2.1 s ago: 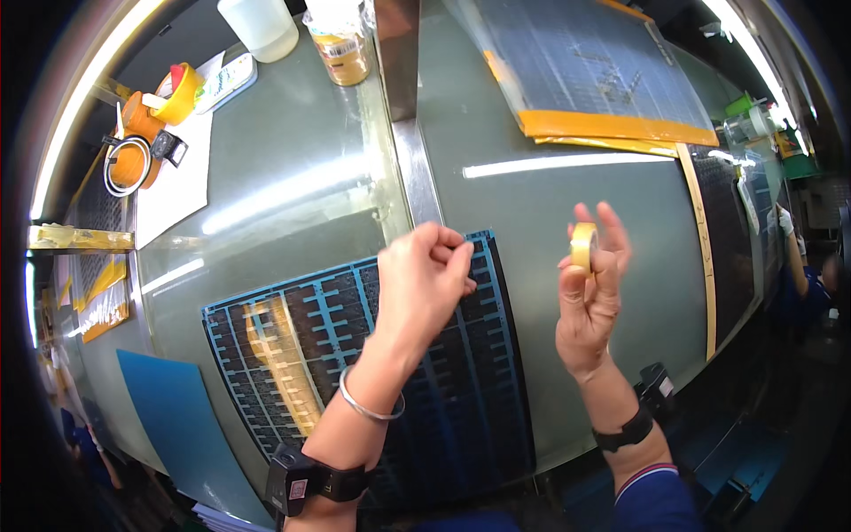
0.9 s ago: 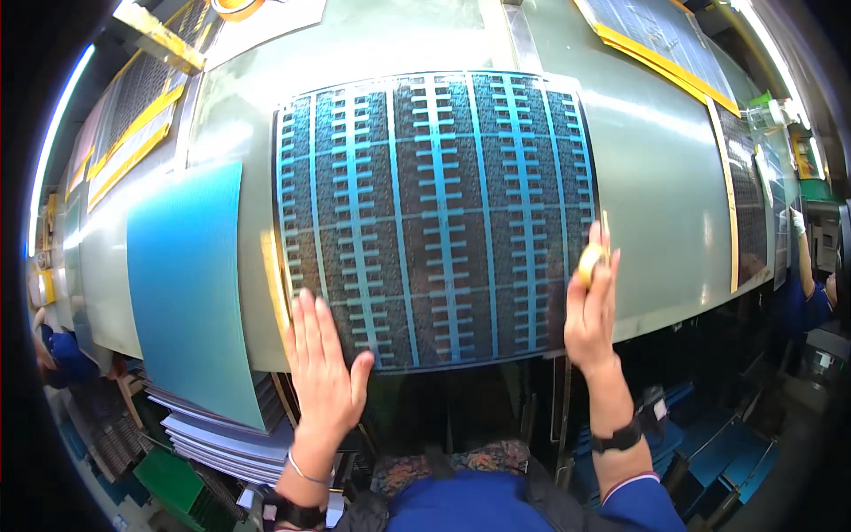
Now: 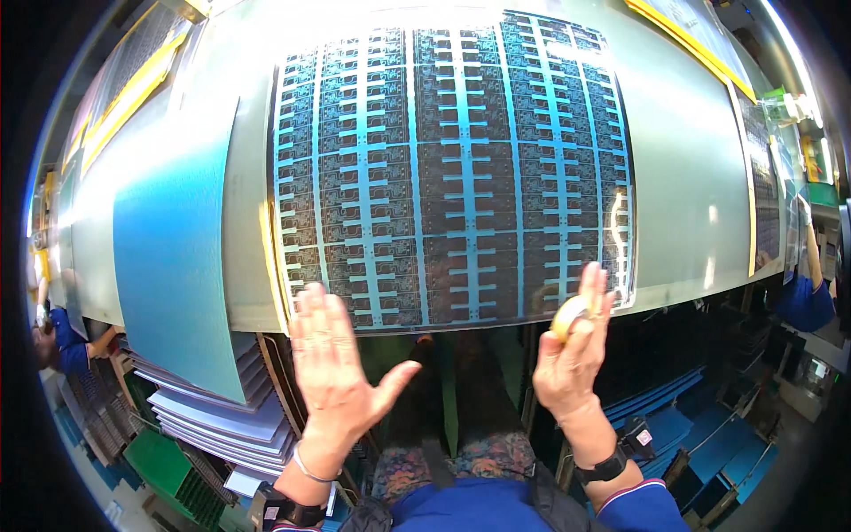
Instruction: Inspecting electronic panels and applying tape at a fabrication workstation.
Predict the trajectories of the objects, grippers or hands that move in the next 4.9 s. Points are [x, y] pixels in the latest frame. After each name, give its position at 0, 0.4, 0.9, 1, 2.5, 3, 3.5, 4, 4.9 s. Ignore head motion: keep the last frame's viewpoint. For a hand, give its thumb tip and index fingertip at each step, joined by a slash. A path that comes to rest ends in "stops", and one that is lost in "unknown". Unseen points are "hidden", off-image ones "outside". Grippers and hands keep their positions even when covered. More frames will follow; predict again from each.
small yellowish roll of clear tape: [570, 318] [610, 358] [667, 331] [672, 312] [494, 305] [494, 307] [690, 295] [545, 281] [532, 288]
blue and black circuit panel with film: [455, 176] [455, 176] [464, 165] [465, 138] [467, 125] stops
left hand: [408, 363]/[330, 293] [389, 363]/[389, 356] [353, 322]/[362, 325] [345, 292]/[355, 294] [393, 300]/[354, 246] [468, 248]/[406, 198] [474, 251]/[396, 202] [459, 255]/[416, 215] [473, 298]/[459, 255]
right hand: [550, 327]/[570, 306] [591, 383]/[579, 362] [660, 343]/[645, 340] [658, 324]/[645, 317] [467, 318]/[496, 306] [474, 323]/[500, 301] [673, 310]/[663, 299] [516, 299]/[536, 279] [506, 313]/[521, 288]

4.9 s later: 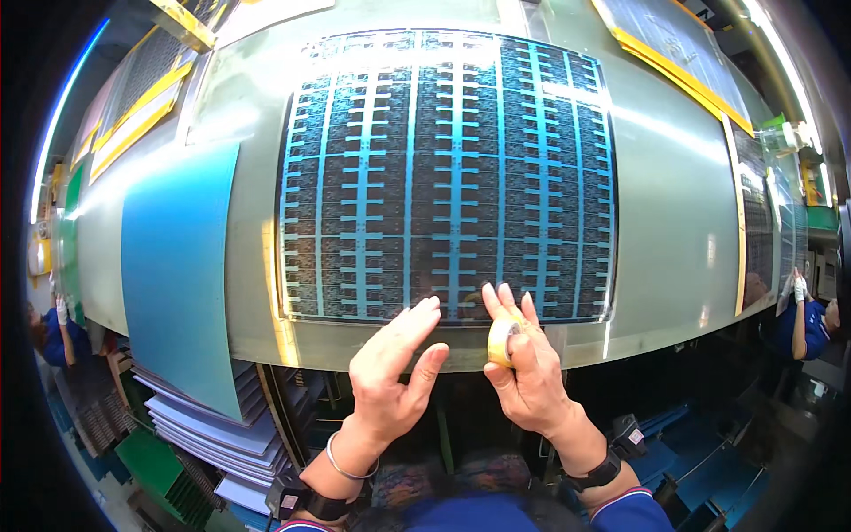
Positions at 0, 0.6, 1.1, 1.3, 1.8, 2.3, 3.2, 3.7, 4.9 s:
small yellowish roll of clear tape: [504, 342] [501, 343] [501, 343] [497, 341] [498, 340] [502, 340] [557, 328] [543, 320] [608, 323]
left hand: [450, 349]/[439, 312] [487, 359]/[489, 332] [479, 359]/[487, 346] [469, 367]/[475, 352] [482, 362]/[484, 344] [463, 351]/[469, 340] [302, 301]/[296, 307] [288, 301]/[246, 274] [272, 298]/[228, 274]
right hand: [478, 364]/[495, 341] [476, 363]/[487, 334] [473, 367]/[489, 341] [474, 369]/[492, 344] [475, 364]/[486, 334] [476, 367]/[493, 347] [526, 327]/[554, 332] [517, 320]/[544, 323] [594, 306]/[605, 317]

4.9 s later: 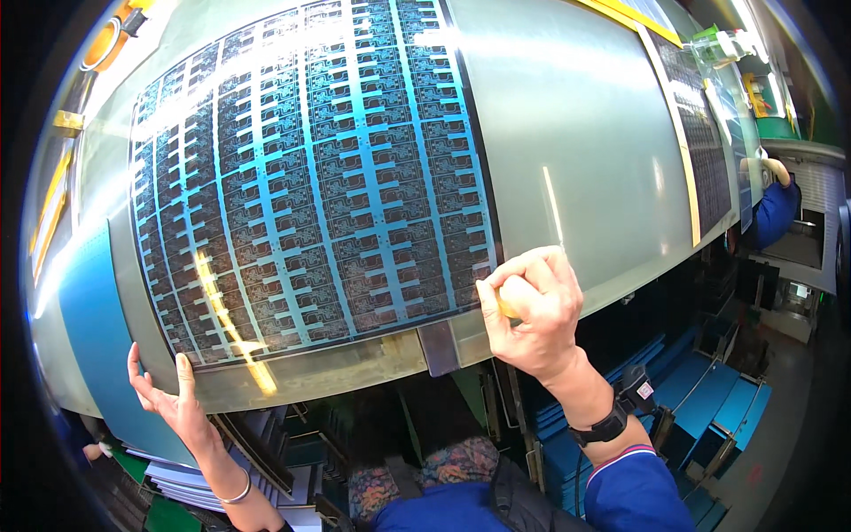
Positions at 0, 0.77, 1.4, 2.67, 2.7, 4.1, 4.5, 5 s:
small yellowish roll of clear tape: [509, 303] [500, 305] [491, 303] [530, 346] [527, 346] [287, 406] [254, 413] [233, 404]
left hand: [175, 356]/[137, 345] [456, 356]/[454, 295] [409, 331]/[402, 300] [463, 348]/[457, 338] [444, 366]/[437, 353] [281, 408]/[267, 383] [242, 402]/[212, 378] [233, 393]/[215, 382]
right hand: [487, 285]/[502, 297] [488, 287]/[496, 294] [483, 295]/[492, 299] [482, 393]/[512, 369] [480, 391]/[510, 367] [283, 423]/[284, 409] [262, 429]/[256, 417] [242, 433]/[235, 406]

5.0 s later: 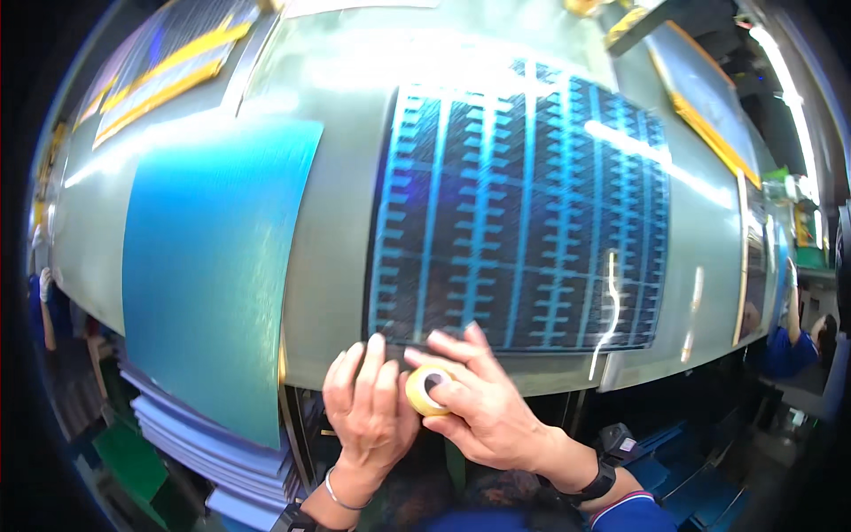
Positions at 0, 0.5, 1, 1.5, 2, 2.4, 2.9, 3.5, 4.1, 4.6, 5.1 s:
small yellowish roll of clear tape: [431, 390] [670, 195] [647, 181] [589, 222] [565, 238] [567, 228] [569, 209] [613, 161] [613, 162] [668, 187] [656, 189]
left hand: [404, 378]/[391, 362] [428, 180]/[395, 114] [446, 129]/[408, 74] [603, 252]/[568, 169] [555, 237]/[544, 193] [542, 219]/[539, 213] [538, 197]/[541, 193] [400, 121]/[393, 121] [392, 130]/[382, 95] [379, 132]/[346, 81] [369, 133]/[332, 80]
right hand: [427, 421]/[436, 392] [651, 205]/[662, 193] [630, 187]/[645, 185] [586, 253]/[593, 226] [559, 282]/[562, 247] [557, 270]/[566, 238] [553, 245]/[570, 217] [592, 155]/[614, 170] [596, 154]/[614, 165] [654, 175]/[670, 191] [642, 181]/[652, 192]

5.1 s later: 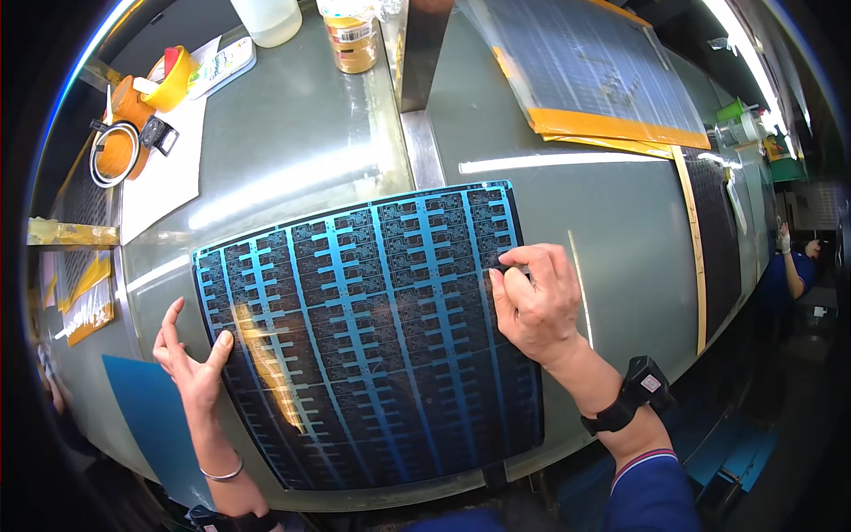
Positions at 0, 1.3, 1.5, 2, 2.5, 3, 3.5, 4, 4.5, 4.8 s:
small yellowish roll of clear tape: [519, 278] [507, 300] [507, 301] [523, 314] [510, 361] [431, 490] [423, 504] [417, 489] [524, 419] [525, 420]
left hand: [224, 336]/[179, 302] [479, 275]/[465, 280] [478, 273]/[466, 279] [407, 298]/[400, 281] [334, 413]/[315, 366] [427, 520]/[399, 479] [410, 520]/[400, 511] [361, 489]/[361, 490] [290, 444]/[284, 445] [291, 441]/[283, 444]
right hand: [498, 274]/[513, 286] [501, 294]/[511, 301] [500, 298]/[511, 302] [495, 342]/[516, 329] [491, 402]/[485, 381] [422, 514]/[427, 496] [419, 526]/[421, 511] [411, 507]/[433, 490] [499, 411]/[523, 421] [498, 413]/[521, 422]

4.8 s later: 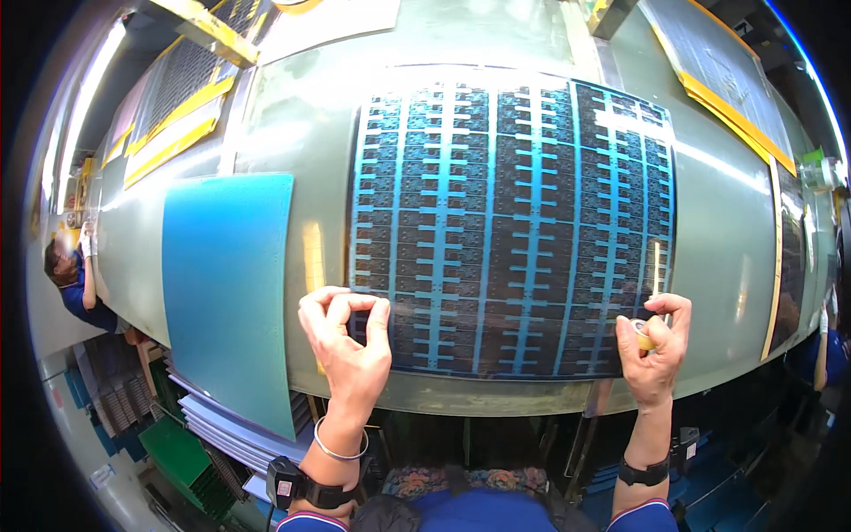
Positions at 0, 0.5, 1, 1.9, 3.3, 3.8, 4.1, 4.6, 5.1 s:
small yellowish roll of clear tape: [641, 335] [668, 327] [659, 331] [644, 337] [536, 388] [555, 314] [556, 283] [651, 242] [636, 243]
left hand: [376, 306]/[366, 306] [352, 304]/[311, 265] [352, 303]/[311, 266] [624, 324]/[621, 312] [504, 391]/[485, 336] [523, 331]/[522, 309] [505, 278]/[503, 267] [379, 224]/[371, 224] [366, 222]/[353, 220]
right hand: [617, 323]/[637, 338] [648, 313]/[665, 332] [644, 313]/[659, 336] [635, 334]/[643, 336] [522, 409]/[542, 395] [532, 358]/[552, 327] [522, 325]/[553, 296] [625, 233]/[640, 245] [613, 236]/[636, 246]

